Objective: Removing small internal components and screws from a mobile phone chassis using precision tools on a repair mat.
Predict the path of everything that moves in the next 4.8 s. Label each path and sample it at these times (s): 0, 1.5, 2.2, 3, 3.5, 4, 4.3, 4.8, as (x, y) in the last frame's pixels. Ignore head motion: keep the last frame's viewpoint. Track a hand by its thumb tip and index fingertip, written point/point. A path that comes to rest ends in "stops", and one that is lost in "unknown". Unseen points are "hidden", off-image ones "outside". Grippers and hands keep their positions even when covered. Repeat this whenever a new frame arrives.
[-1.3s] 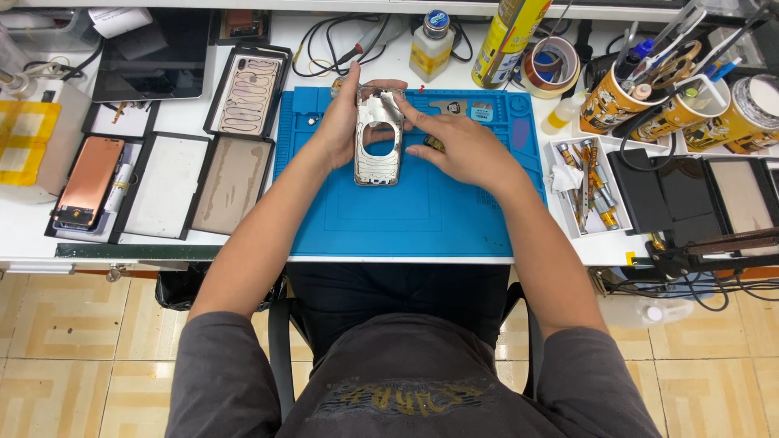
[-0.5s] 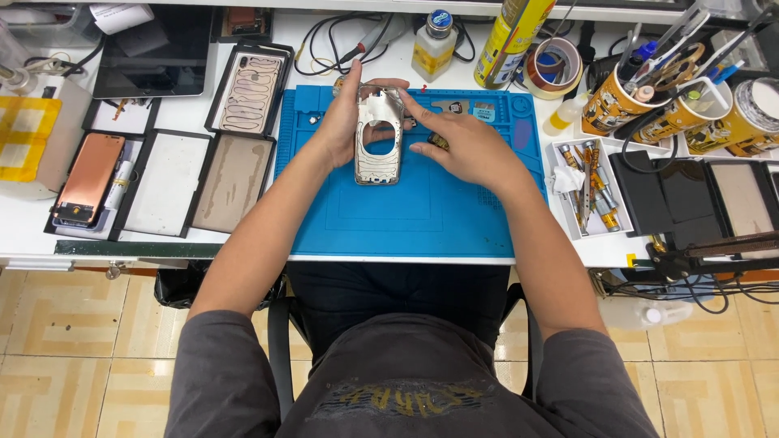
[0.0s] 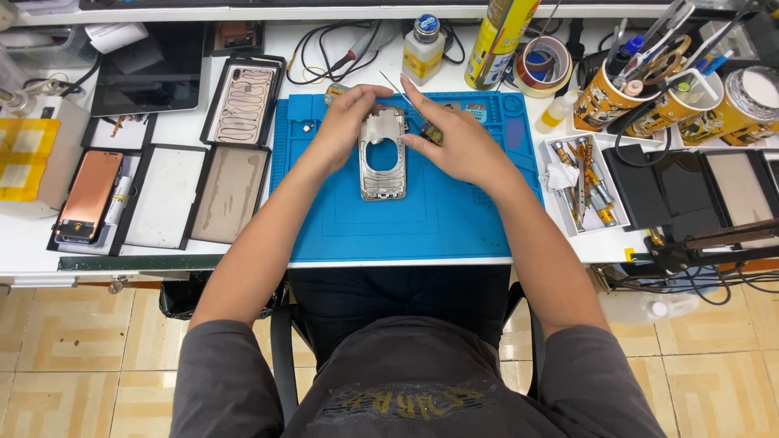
yellow-black cylindrical rotary tool with thin shaft: (433, 134) (419, 162) (418, 162) (417, 162) (419, 159) stops
left hand: (376, 95)/(394, 96) (402, 99)/(404, 101) (401, 99)/(400, 100) (397, 95)/(406, 93) (399, 97)/(410, 91) (392, 93)/(402, 89) (390, 90)/(400, 89) (399, 95)/(407, 89)
right hand: (404, 140)/(402, 76) (393, 145)/(385, 122) (389, 145)/(385, 127) (391, 142)/(384, 120) (390, 137)/(383, 118) (386, 138)/(381, 119) (387, 142)/(382, 124) (385, 134)/(381, 114)

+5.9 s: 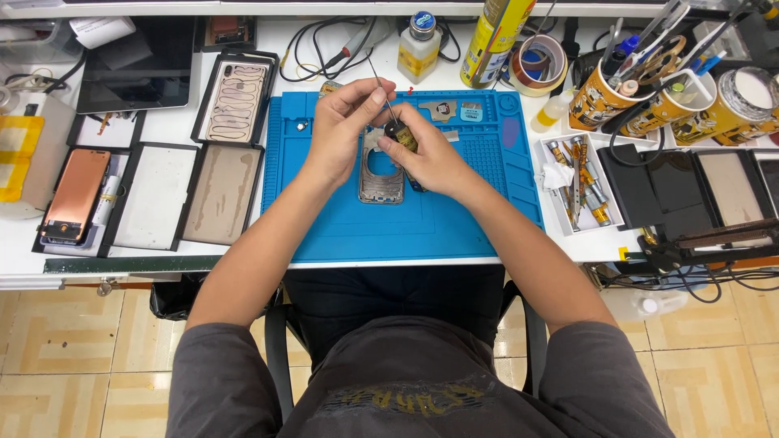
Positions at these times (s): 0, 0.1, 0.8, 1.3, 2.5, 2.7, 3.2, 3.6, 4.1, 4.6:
yellow-black cylindrical rotary tool with thin shaft: (407, 151) (407, 151) (407, 159) (411, 157) (417, 163) (421, 164) (423, 168) stops
small metal razor blade: (450, 136) (450, 136) (448, 137) (446, 138) (444, 89) (424, 110) (427, 125) stops
left hand: (384, 95)/(391, 85) (383, 95)/(390, 85) (389, 91)/(396, 87) (394, 92)/(396, 89) (420, 128)/(420, 86) (426, 139)/(419, 78) (426, 140)/(428, 97) stops
right hand: (378, 140)/(377, 126) (378, 139)/(377, 126) (422, 112)/(410, 97) (445, 139)/(454, 123) (445, 94)/(444, 90) (430, 113)/(434, 96) (432, 123)/(425, 121) stops

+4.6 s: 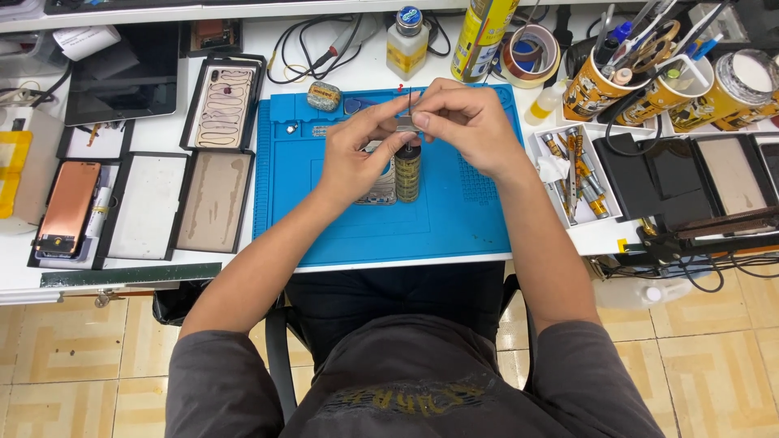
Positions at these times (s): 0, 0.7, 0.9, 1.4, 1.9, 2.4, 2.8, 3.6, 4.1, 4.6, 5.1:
yellow-black cylindrical rotary tool with thin shaft: (407, 170) (405, 170) (405, 170) (407, 169) (404, 169) (404, 171) (406, 169) (404, 171) (393, 172) (415, 138) (422, 151)
small metal razor blade: (407, 123) (402, 120) (402, 120) (407, 126) (403, 121) (402, 120) (403, 127) (411, 110) (438, 149) hidden hidden
left hand: (413, 135)/(410, 98) (408, 133)/(407, 104) (409, 134)/(407, 104) (411, 137)/(411, 98) (402, 129)/(405, 98) (406, 130)/(410, 97) (412, 134)/(410, 85) (409, 133)/(407, 90) (379, 97)/(384, 102) (374, 96)/(373, 100) (383, 144)/(388, 134)
right hand: (415, 118)/(409, 121) (413, 116)/(410, 121) (412, 116)/(408, 123) (412, 120)/(407, 123) (410, 112)/(404, 118) (408, 114)/(406, 126) (409, 116)/(402, 121) (421, 95)/(412, 105) (442, 140)/(439, 139) (393, 147)/(386, 112) (419, 164)/(389, 148)

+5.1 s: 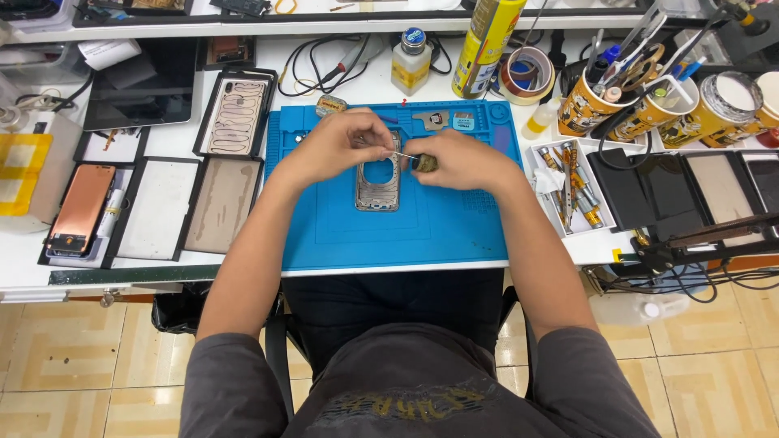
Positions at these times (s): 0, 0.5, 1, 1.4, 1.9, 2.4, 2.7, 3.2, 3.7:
left hand: (389, 154)/(394, 144) (380, 148)/(383, 145) (376, 143)/(377, 144) (384, 142)/(384, 130) (377, 140)/(376, 121) (383, 149)/(374, 140) (379, 144)/(360, 145) (378, 144)/(352, 152) (378, 146)/(353, 148)
right hand: (422, 174)/(394, 159) (418, 171)/(390, 156) (424, 173)/(400, 161) (423, 172)/(398, 160) (422, 171)/(401, 160) (420, 174)/(396, 163) (417, 175)/(396, 163) (417, 177)/(399, 167) (415, 181)/(404, 176)

